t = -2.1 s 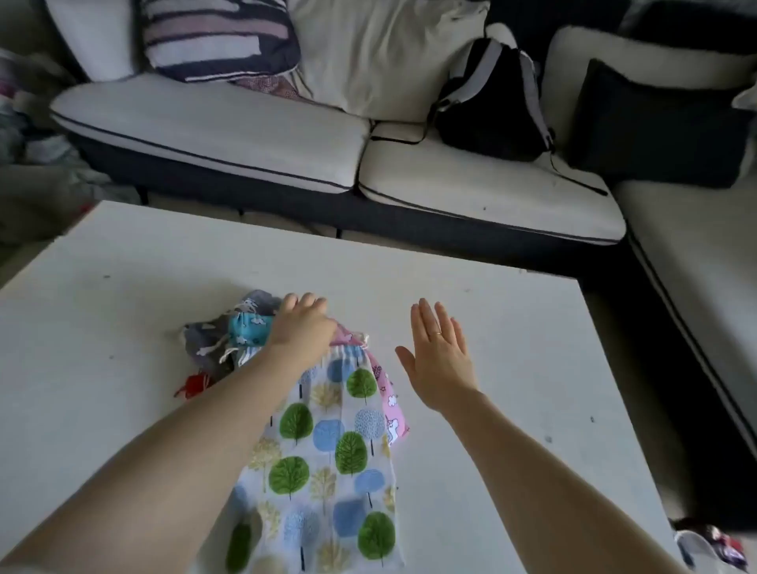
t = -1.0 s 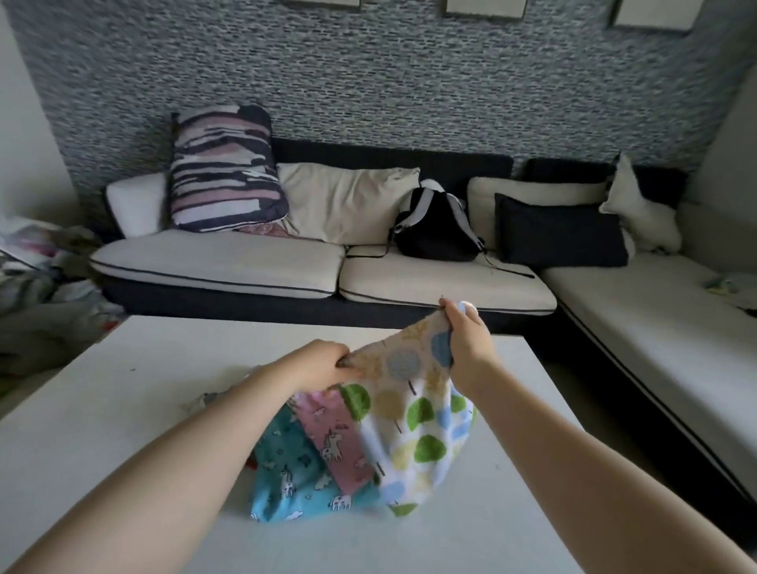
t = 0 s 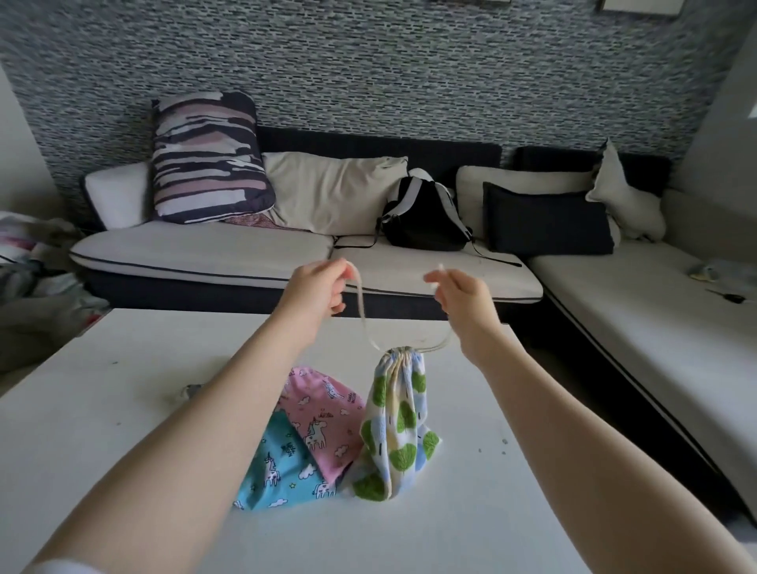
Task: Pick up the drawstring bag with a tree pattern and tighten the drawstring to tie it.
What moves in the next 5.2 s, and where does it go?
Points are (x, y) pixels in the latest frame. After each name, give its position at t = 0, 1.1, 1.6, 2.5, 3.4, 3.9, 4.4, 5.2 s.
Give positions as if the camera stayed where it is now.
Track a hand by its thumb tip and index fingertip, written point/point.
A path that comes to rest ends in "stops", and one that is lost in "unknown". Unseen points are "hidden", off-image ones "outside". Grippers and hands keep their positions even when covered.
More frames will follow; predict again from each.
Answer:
tree-pattern drawstring bag: (396, 428) (402, 436) (395, 438) (397, 421) (401, 440) (406, 427) (404, 434) (401, 445)
left hand: (343, 261)/(355, 278) (412, 332)/(422, 344) (393, 314)/(400, 338) (373, 293)/(389, 305) (344, 321)/(332, 327) (386, 325)/(396, 328) (392, 335)/(390, 359) (395, 341)/(381, 368)
right hand: (440, 273)/(423, 283) (396, 225)/(382, 241) (395, 333)/(375, 333) (419, 288)/(418, 280) (368, 365)/(395, 355) (386, 308)/(413, 313) (432, 327)/(422, 291) (400, 357)/(380, 336)

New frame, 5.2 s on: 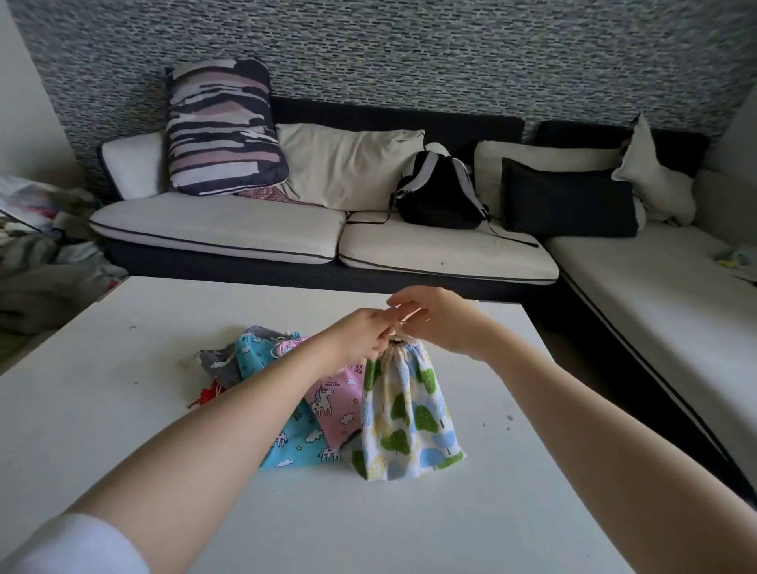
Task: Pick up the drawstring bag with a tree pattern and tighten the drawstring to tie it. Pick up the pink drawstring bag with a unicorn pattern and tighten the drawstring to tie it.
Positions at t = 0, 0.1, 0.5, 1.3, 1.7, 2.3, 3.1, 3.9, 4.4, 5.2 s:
tree-pattern drawstring bag: (405, 412) (403, 412) (402, 413) (398, 430) (403, 428) (397, 422) (417, 404) (439, 386) (438, 396) (438, 396)
pink unicorn drawstring bag: (338, 405) (338, 405) (338, 405) (338, 405) (338, 405) (338, 405) (338, 405) (342, 392) (362, 351) (392, 416)
left hand: (402, 310)/(387, 336) (393, 316)/(394, 336) (394, 319)/(389, 317) (393, 309)/(393, 294) (394, 321)/(377, 345) (357, 302)/(368, 304) (416, 292)/(439, 304) (310, 352)/(306, 360) (355, 324)/(359, 325) (365, 281)/(389, 309)
right hand: (407, 326)/(387, 305) (393, 334)/(386, 310) (399, 319)/(395, 318) (412, 319)/(417, 321) (409, 324)/(405, 329) (428, 316)/(432, 336) (455, 324)/(446, 315) (375, 353)/(371, 362) (378, 319)/(366, 338) (429, 316)/(419, 325)

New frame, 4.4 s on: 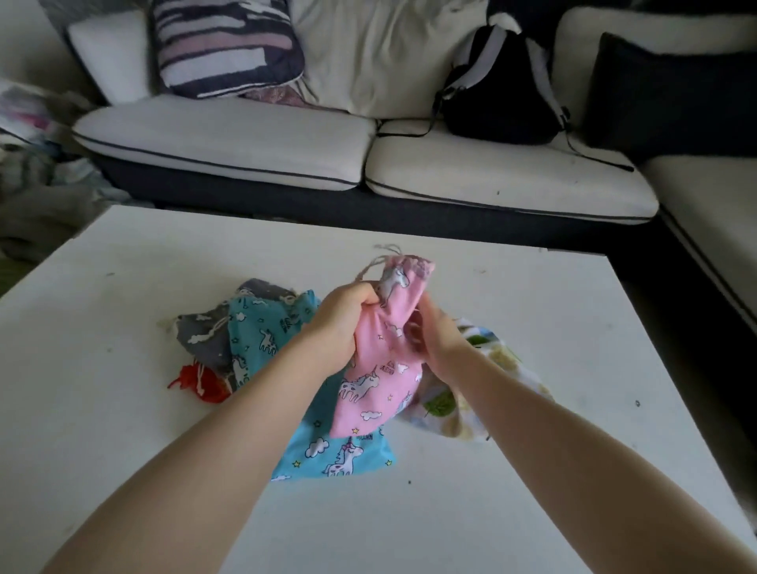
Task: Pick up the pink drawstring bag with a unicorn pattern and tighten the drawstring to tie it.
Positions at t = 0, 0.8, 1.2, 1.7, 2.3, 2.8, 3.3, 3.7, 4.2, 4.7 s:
pink unicorn drawstring bag: (382, 353) (425, 511) (397, 442) (381, 522) outside (380, 513) outside (371, 568) (382, 559) outside
left hand: (375, 303)/(380, 309) (386, 275)/(437, 344) (273, 293)/(306, 336) (309, 298)/(330, 363) (473, 363)/(403, 256) (381, 363)/(401, 410) (448, 454)/(446, 496) (420, 409)/(438, 463) (396, 429)/(416, 419) (436, 435)/(437, 455)
right hand: (410, 291)/(391, 317) (508, 331)/(489, 354) (533, 342)/(521, 351) (548, 362)/(527, 379) (470, 347)/(436, 399) (514, 360)/(484, 377) (452, 296)/(405, 340) (419, 481)/(386, 474) (432, 460)/(423, 496) (450, 443)/(409, 465)

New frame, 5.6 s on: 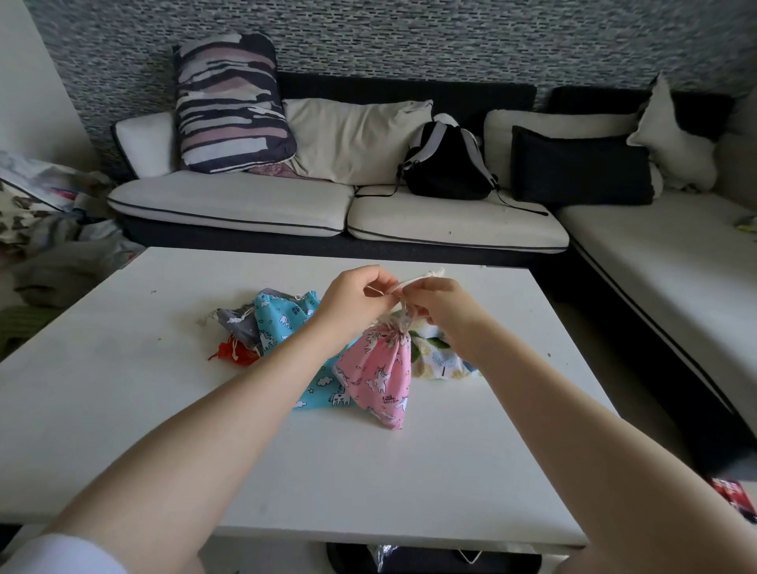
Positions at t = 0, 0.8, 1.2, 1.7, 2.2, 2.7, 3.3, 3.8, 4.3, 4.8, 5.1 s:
pink unicorn drawstring bag: (380, 372) (386, 360) (395, 360) (399, 374) (394, 366) (409, 384) (404, 391) (395, 397) (404, 401) (398, 384) (400, 374)
left hand: (401, 296)/(404, 292) (372, 251)/(383, 256) (348, 276)/(336, 267) (362, 295)/(355, 312) (400, 287)/(415, 292) (413, 308)/(418, 318) (392, 312)/(393, 334) (401, 311)/(388, 338) (405, 319)/(410, 339) (396, 310)/(392, 310) (383, 296)/(389, 278)
right hand: (402, 296)/(396, 299) (429, 260)/(429, 250) (445, 291)/(425, 278) (401, 325)/(413, 317) (406, 270)/(414, 296) (402, 281)/(401, 295) (425, 280)/(408, 269) (405, 290)/(400, 265) (406, 327)/(397, 317) (407, 314)/(408, 327) (410, 306)/(406, 311)

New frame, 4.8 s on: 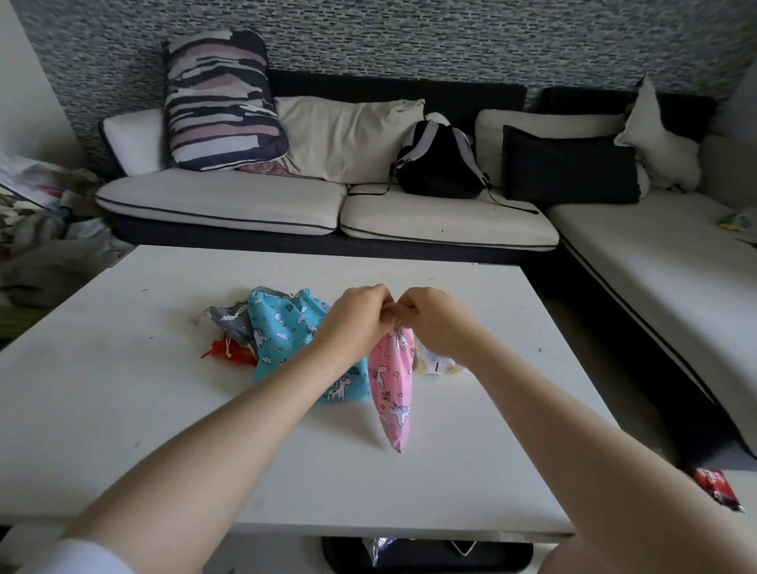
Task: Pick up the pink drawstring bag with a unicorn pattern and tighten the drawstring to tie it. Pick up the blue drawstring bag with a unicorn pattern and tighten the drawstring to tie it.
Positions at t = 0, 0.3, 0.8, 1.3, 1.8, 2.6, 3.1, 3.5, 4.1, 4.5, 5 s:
pink unicorn drawstring bag: (393, 379) (395, 368) (408, 378) (400, 367) (386, 373) (406, 369) (459, 369) (467, 372) stops
blue unicorn drawstring bag: (298, 341) (298, 341) (298, 341) (298, 341) (298, 341) (298, 341) (298, 341) (325, 315) (315, 318) (307, 324) (345, 293)
left hand: (390, 305)/(386, 304) (378, 291)/(383, 273) (416, 306)/(399, 299) (372, 300)/(373, 306) (355, 297)/(358, 297) (411, 285)/(423, 306) (408, 299)/(400, 278) (350, 336)/(351, 335) (338, 357)/(358, 353) (350, 367)/(370, 366) (343, 362)/(348, 345)
right hand: (401, 309)/(402, 321) (404, 301)/(400, 305) (406, 305)/(400, 309) (426, 316)/(413, 304) (408, 316)/(403, 310) (448, 297)/(439, 313) (431, 318)/(432, 295) (413, 372)/(410, 349) (354, 333)/(368, 326) (360, 344)/(362, 345) (393, 303)/(391, 304)

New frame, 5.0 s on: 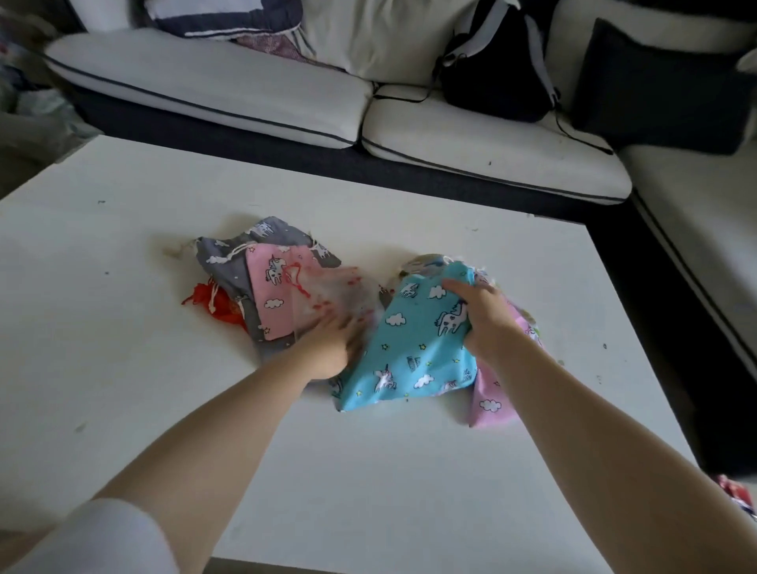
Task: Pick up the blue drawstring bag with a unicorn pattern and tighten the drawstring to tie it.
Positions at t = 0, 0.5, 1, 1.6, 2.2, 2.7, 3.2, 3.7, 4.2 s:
blue unicorn drawstring bag: (414, 341) (379, 336) (479, 442) (522, 511) (539, 454) (505, 465) (587, 532) (527, 415) (568, 437)
left hand: (357, 341)/(365, 315) (335, 266)/(348, 296) (467, 243)/(467, 268) (412, 201)/(442, 234) (375, 181)/(394, 195) (422, 157)/(435, 190) (605, 54)/(613, 67) (479, 176)/(505, 209) (500, 229)/(525, 257)
right hand: (439, 277)/(435, 277) (421, 289)/(411, 271) (485, 268)/(480, 281) (644, 279)/(619, 285) (698, 250)/(727, 263) (652, 206)/(611, 220) (508, 173)/(518, 199) (612, 109)/(601, 136) outside

